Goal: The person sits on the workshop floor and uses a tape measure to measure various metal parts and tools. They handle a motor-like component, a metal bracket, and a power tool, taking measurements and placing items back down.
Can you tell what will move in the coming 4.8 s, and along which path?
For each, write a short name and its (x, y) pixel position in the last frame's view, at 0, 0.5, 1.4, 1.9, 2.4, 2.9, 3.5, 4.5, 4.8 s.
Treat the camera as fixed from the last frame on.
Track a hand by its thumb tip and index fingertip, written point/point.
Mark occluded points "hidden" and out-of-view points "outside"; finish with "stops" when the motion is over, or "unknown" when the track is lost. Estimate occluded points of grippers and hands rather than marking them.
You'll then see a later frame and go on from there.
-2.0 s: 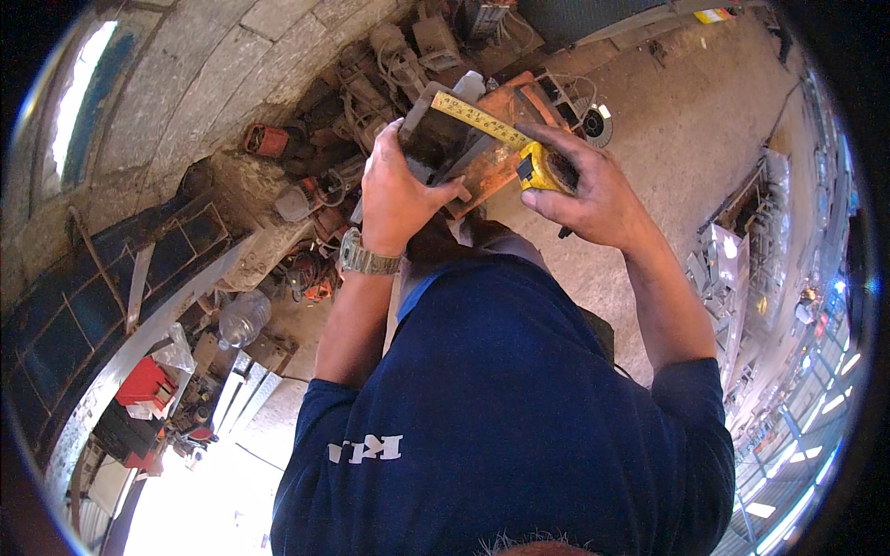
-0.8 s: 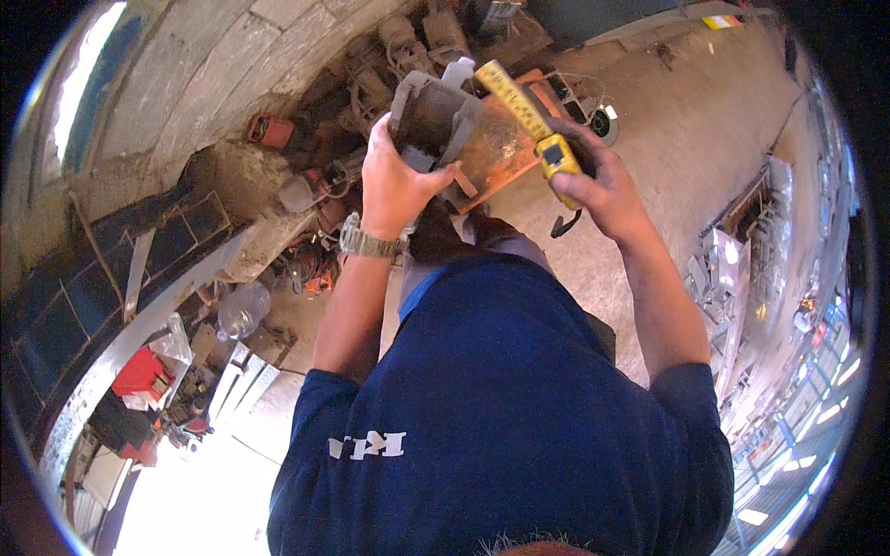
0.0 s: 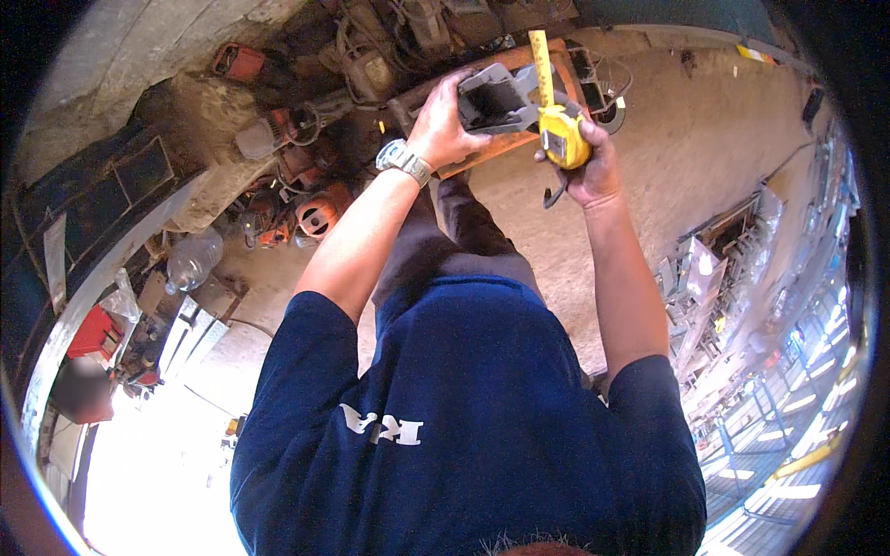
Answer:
yellow tape measure: (562, 136) (557, 138) (549, 112) (556, 104) (558, 104) (556, 103) (552, 105) (542, 110) (531, 111)
gray metal channel bracket: (496, 100) (484, 118) (456, 107) stops
left hand: (491, 136)/(468, 74) (481, 149)/(460, 91) (488, 176)/(465, 146) (489, 159)/(450, 130) (476, 157)/(446, 130) (472, 148)/(452, 132) (485, 109)/(484, 68) (495, 103)/(495, 69) (494, 130)/(483, 92)
right hand: (587, 120)/(551, 95) (566, 129)/(554, 102) (547, 105)/(536, 76) (553, 95)/(543, 67) (556, 94)/(548, 66) (554, 95)/(545, 68) (550, 97)/(543, 68) (535, 108)/(531, 76) (524, 113)/(521, 78)

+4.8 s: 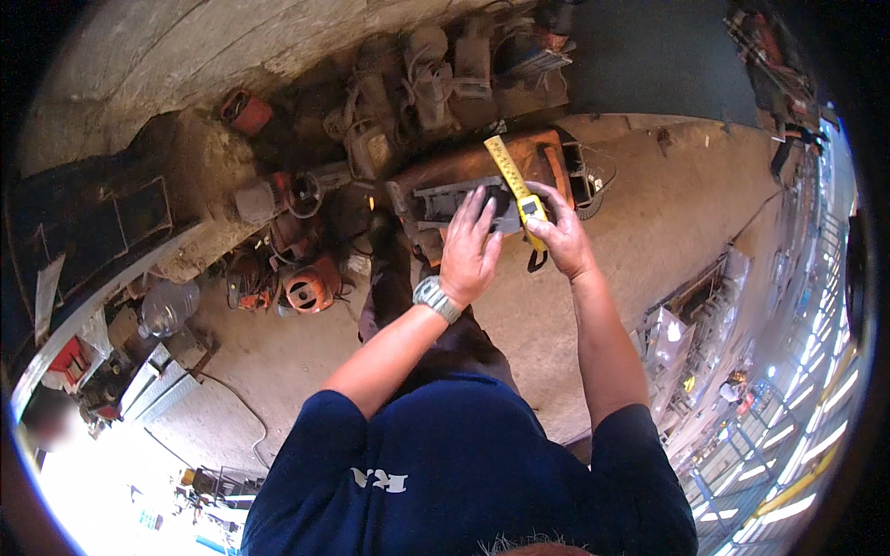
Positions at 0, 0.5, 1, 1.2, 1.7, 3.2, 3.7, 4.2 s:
yellow tape measure: (534, 220) (528, 222) (529, 222) (531, 222) (530, 222) (532, 220) (527, 223) (502, 284)
gray metal channel bracket: (463, 206) (463, 206) (463, 206) (463, 206) (463, 206) (471, 207) (481, 205) (485, 207)
left hand: (498, 235)/(492, 199) (495, 271)/(487, 231) (488, 269)/(475, 228) (487, 270)/(473, 229) (468, 261)/(449, 230) (484, 240)/(476, 172) (478, 234)/(477, 170) (478, 236)/(484, 168)
right hand: (529, 223)/(526, 185) (522, 226)/(523, 187) (525, 227)/(524, 188) (524, 226)/(523, 190) (524, 226)/(523, 189) (525, 221)/(526, 183) (515, 226)/(533, 193) (494, 281)/(512, 247)

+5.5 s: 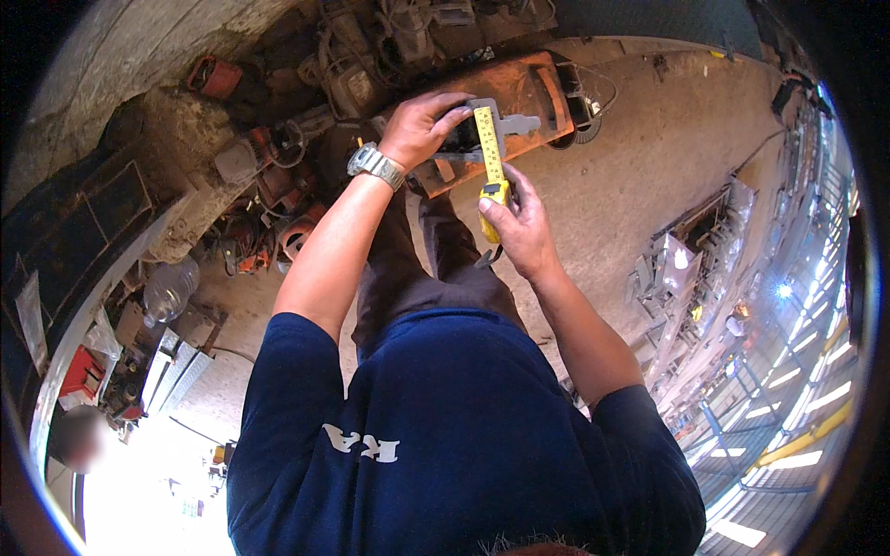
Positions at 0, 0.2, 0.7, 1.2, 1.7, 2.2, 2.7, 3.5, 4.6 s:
yellow tape measure: (494, 207) (494, 208) (491, 208) (499, 215) (536, 233) (554, 247) (578, 257) (559, 280) (539, 315)
gray metal channel bracket: (470, 131) (471, 131) (471, 131) (465, 132) (438, 147) (428, 154) (424, 150) (410, 120) (275, 43)
left hand: (468, 113)/(468, 100) (470, 113)/(469, 100) (467, 114)/(466, 100) (465, 125)/(460, 101) (448, 184)/(427, 110) (433, 187)/(416, 117) (423, 175)/(405, 119) (422, 151)/(389, 86) (272, 52)/(231, 38)
right hand: (482, 203)/(498, 168) (483, 202)/(499, 167) (480, 203)/(497, 166) (489, 218)/(503, 175) (527, 232)/(543, 205) (546, 241)/(560, 218) (568, 255)/(581, 235) (551, 274)/(566, 257) (526, 311)/(547, 295)

